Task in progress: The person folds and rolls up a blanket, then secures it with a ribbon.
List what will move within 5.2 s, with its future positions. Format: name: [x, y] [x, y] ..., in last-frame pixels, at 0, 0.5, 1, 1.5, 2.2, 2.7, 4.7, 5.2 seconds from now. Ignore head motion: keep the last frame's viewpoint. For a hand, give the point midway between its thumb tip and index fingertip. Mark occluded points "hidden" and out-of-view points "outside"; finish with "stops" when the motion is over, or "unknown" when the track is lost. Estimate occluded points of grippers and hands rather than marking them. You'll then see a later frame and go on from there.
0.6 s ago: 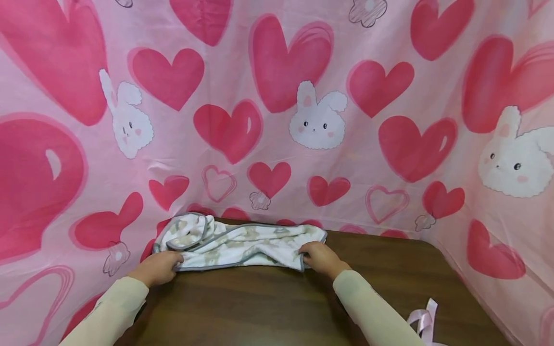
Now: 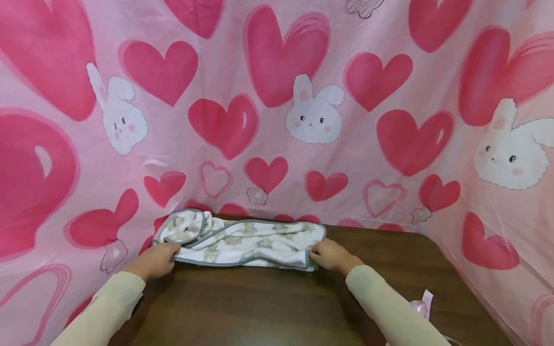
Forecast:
white teddy bear print blanket: [241, 242] [241, 242] [242, 243] [245, 251] [254, 263] [256, 269] [260, 293] [259, 291]
left hand: [172, 264] [174, 256] [171, 258] [165, 268] [169, 289] [164, 300] unknown
right hand: [313, 260] [294, 259] [303, 270] [321, 279] [356, 298] [358, 304] outside [367, 344]

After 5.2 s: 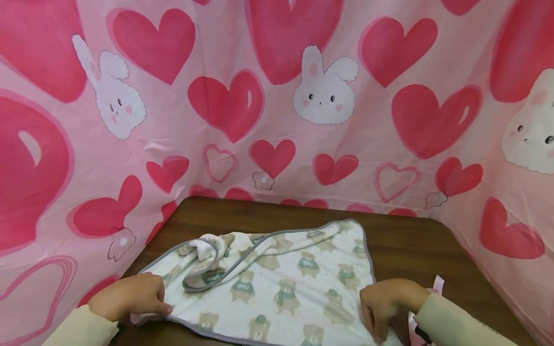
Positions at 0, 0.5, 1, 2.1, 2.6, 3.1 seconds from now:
white teddy bear print blanket: [267, 285] [270, 283] [268, 282] [263, 275] stops
left hand: [162, 315] [195, 261] [205, 264] [181, 208] [189, 219] [180, 213]
right hand: [380, 339] [361, 255] [361, 229] [377, 231] [379, 238] [379, 239]

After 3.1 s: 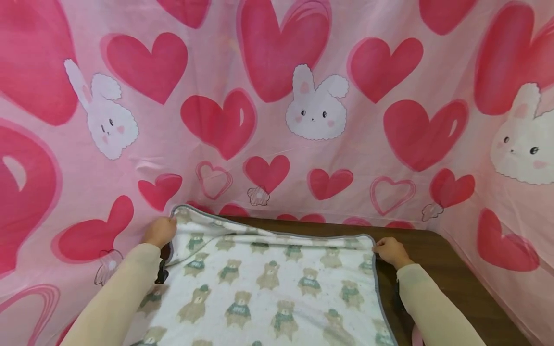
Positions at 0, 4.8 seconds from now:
left hand: [172, 230] [111, 264]
right hand: [377, 252] [439, 304]

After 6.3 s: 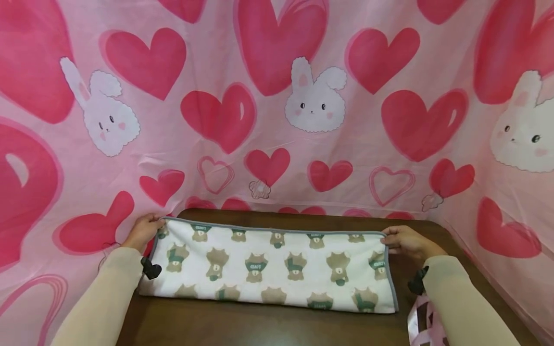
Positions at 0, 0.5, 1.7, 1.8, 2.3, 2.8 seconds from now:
left hand: [160, 222] [165, 222] [169, 225] [172, 226] [172, 223] [175, 227]

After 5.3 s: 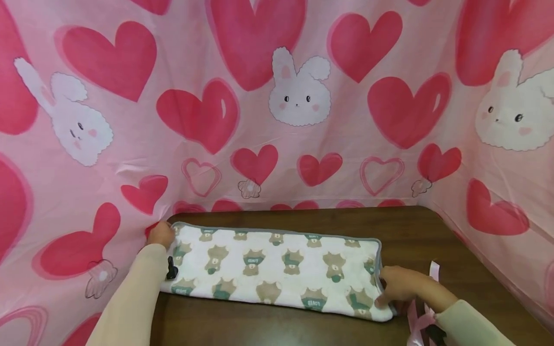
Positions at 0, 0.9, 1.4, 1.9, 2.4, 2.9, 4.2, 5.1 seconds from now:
white teddy bear print blanket: [273, 269] [271, 269] [273, 272] [273, 273] [271, 278] [270, 279] [276, 287] [274, 282]
left hand: [167, 233] [153, 267] [154, 262] [158, 253] [160, 251] [163, 247] [271, 289] outside
right hand: [382, 296] [377, 248] [386, 261] [394, 276] [399, 295] [402, 305] [391, 296] [397, 303]

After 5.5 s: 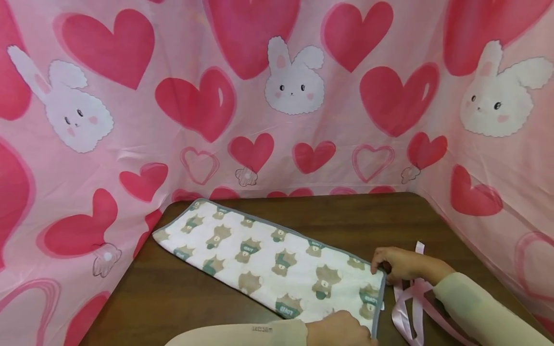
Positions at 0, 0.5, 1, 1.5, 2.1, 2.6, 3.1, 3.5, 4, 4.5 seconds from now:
white teddy bear print blanket: [269, 264] [269, 263] [269, 262] [274, 263] [286, 269] [300, 277] [286, 267] [290, 264] [283, 263] [273, 258]
left hand: outside outside outside [367, 341] [383, 342] [397, 336] [337, 299] [290, 267] [257, 252] [236, 244]
right hand: [382, 281] [380, 265] [371, 249] [377, 240] [394, 236] [405, 232] [366, 212] [333, 202] [311, 195] [292, 188]

